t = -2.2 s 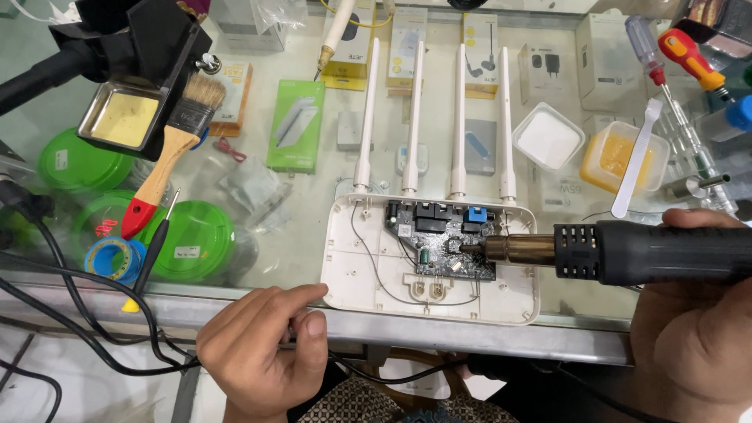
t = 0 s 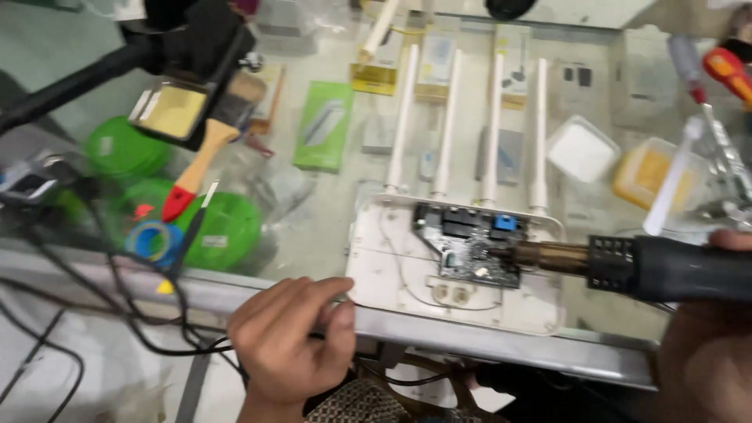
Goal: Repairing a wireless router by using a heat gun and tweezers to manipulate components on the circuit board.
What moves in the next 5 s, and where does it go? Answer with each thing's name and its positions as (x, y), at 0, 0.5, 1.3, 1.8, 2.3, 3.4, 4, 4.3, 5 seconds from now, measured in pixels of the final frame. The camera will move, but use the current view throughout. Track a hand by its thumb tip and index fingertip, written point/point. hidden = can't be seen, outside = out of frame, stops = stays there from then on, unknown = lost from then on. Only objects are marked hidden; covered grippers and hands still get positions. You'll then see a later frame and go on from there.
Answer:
black heat gun: (658, 267) (667, 270) (666, 272) (667, 271) (666, 274) (680, 89) (556, 80) (547, 82) (538, 93)
left hand: (340, 303)/(350, 288) (343, 299)/(352, 286) (344, 299)/(352, 286) (344, 298)/(353, 286) (344, 299)/(353, 286) (604, 227)/(644, 130) (603, 163)/(545, 143) (606, 131)/(522, 137) (602, 111)/(517, 139)
right hand: (748, 277)/(743, 246) outside/(740, 253) outside/(735, 250) outside/(737, 252) outside/(734, 255) (631, 91)/(710, 23) (591, 153)/(646, 89) (746, 292)/(720, 265) (645, 308)/(645, 282)

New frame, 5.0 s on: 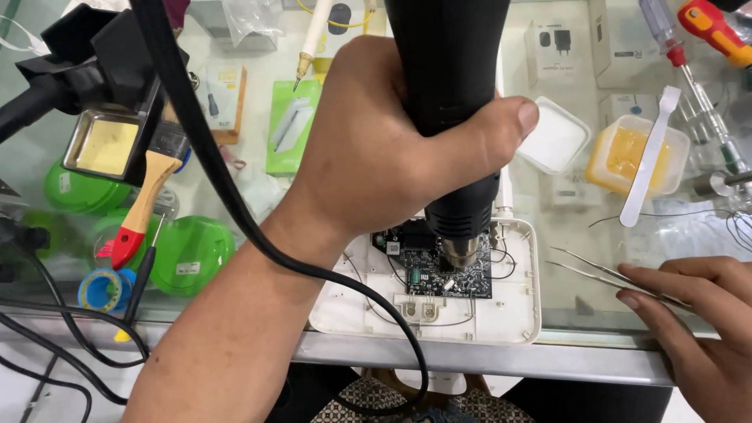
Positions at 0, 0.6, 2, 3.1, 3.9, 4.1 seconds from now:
curved metal tweezers: (620, 280) (648, 280) stops
left hand: (527, 114)/(437, 155) (527, 120)/(408, 146) (533, 127)/(415, 136) (527, 114)/(428, 115) (517, 112)/(432, 104) (521, 115)/(443, 112)
right hand: (631, 294)/(629, 266) (665, 301)/(658, 276) stops

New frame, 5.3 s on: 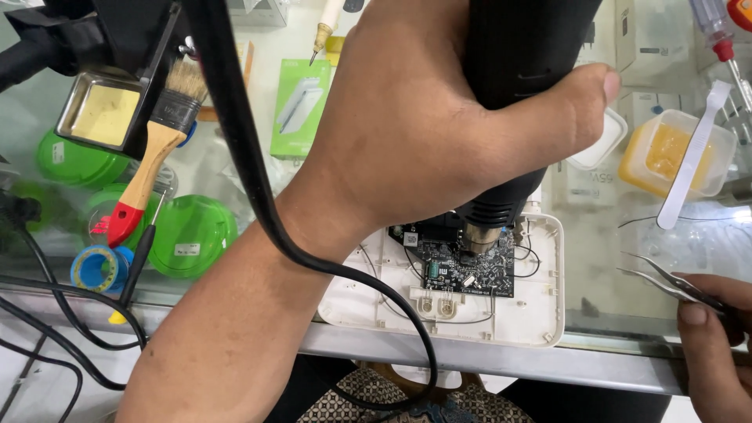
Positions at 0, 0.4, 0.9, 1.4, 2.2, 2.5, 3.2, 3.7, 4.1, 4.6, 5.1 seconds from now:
black heat gun: (515, 85) (513, 88) (515, 89) (517, 88) (520, 81) (441, 49) (503, 84) (504, 82) (504, 83) (511, 89) (518, 94)
curved metal tweezers: (679, 287) (678, 287) (679, 286) (680, 287) (681, 285) (663, 288) stops
left hand: (590, 94)/(493, 92) (585, 94)/(488, 92) (583, 96)/(492, 90) (573, 90)/(488, 85) (577, 87)/(491, 80) (550, 86)/(449, 100) (589, 100)/(430, 125) (586, 100)/(436, 120) (584, 100)/(438, 123) (590, 113)/(448, 127) (595, 120)/(452, 130)
right hand: (686, 309)/(679, 285) (685, 306)/(680, 284) (686, 305)/(679, 283) (688, 306)/(681, 284) (688, 309)/(682, 284) (670, 302)/(655, 283) (677, 307)/(673, 278) stops

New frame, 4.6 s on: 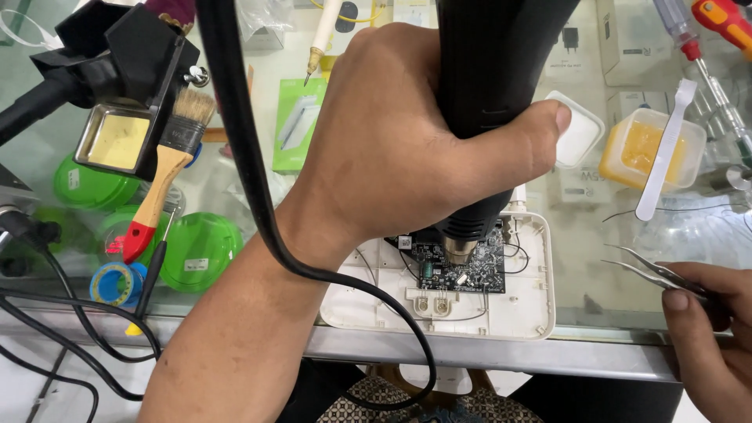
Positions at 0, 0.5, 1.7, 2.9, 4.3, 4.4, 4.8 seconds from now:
black heat gun: (485, 103) (491, 108) (502, 113) stops
curved metal tweezers: (665, 277) (664, 278) (666, 276) (666, 275) (652, 276) stops
left hand: (557, 121)/(432, 139) (561, 126)/(436, 141) (576, 129)/(448, 146) (570, 126)/(443, 147) (564, 129)/(442, 146) (567, 129)/(440, 144) (572, 129)/(447, 148)
right hand: (675, 301)/(668, 272) (673, 298)/(667, 271) (676, 297)/(670, 272) (675, 297)/(670, 271) (656, 293)/(652, 260) stops

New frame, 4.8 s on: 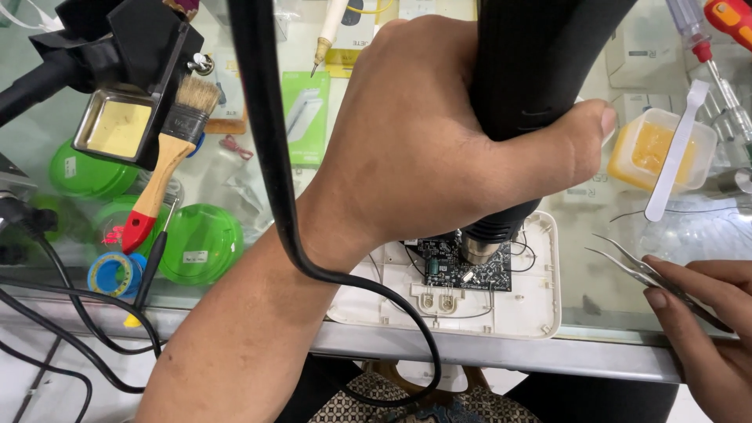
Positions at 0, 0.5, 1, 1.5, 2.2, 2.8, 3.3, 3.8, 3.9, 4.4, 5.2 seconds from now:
black heat gun: (523, 106) (522, 105) (523, 108) (519, 103) (522, 103) (524, 103) (523, 100) (498, 80) (478, 81) (478, 103) (480, 108)
curved metal tweezers: (654, 277) (654, 277) (653, 276) (654, 277) (653, 276) (655, 277) (654, 276) (659, 287) (660, 283) (546, 275) (532, 277)
left hand: (598, 123)/(468, 140) (594, 122)/(467, 136) (599, 122)/(467, 143) (596, 119)/(468, 139) (598, 119)/(473, 138) (599, 119)/(470, 133) (600, 116)/(483, 124) (566, 11)/(496, 21) (535, 9)/(480, 24) (536, 25)/(452, 32) (536, 34)/(460, 44)
right hand: (655, 297)/(652, 261) (657, 294)/(655, 260) (655, 294)/(655, 259) (656, 295)/(654, 260) (656, 294)/(655, 260) (658, 296)/(655, 261) (656, 290)/(655, 258) (660, 292)/(654, 277) (667, 293)/(658, 273) (559, 289)/(553, 255) (543, 294)/(537, 261)

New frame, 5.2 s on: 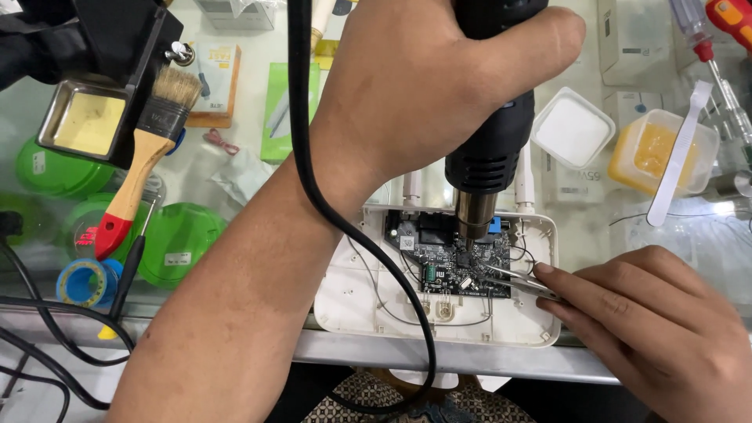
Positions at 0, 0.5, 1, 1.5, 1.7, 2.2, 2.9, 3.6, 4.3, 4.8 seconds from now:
black heat gun: (493, 112) (493, 113) (493, 111) (493, 123) (496, 121) (501, 126) (501, 130) (501, 130) (504, 125) (496, 121)
curved metal tweezers: (537, 287) (535, 284) (544, 276) (545, 265) (545, 264) (538, 260) (538, 259) (539, 256) (636, 295) (622, 288)
left hand: (558, 32)/(474, 41) (558, 35)/(475, 45) (563, 22)/(475, 36) (566, 33)/(476, 43) (570, 38)/(475, 47) (576, 41)/(485, 50) (578, 43)/(481, 44) (578, 52)/(483, 56) (582, 49)/(485, 49) (570, 43)/(480, 47)
right hand: (547, 304)/(543, 270) (545, 300)/(546, 269) (563, 298)/(546, 254) (560, 285)/(540, 253) (561, 282)/(538, 247) (552, 280)/(532, 245) (553, 276)/(533, 241) (562, 270)/(539, 243) (648, 311)/(632, 278) (634, 306)/(624, 269)

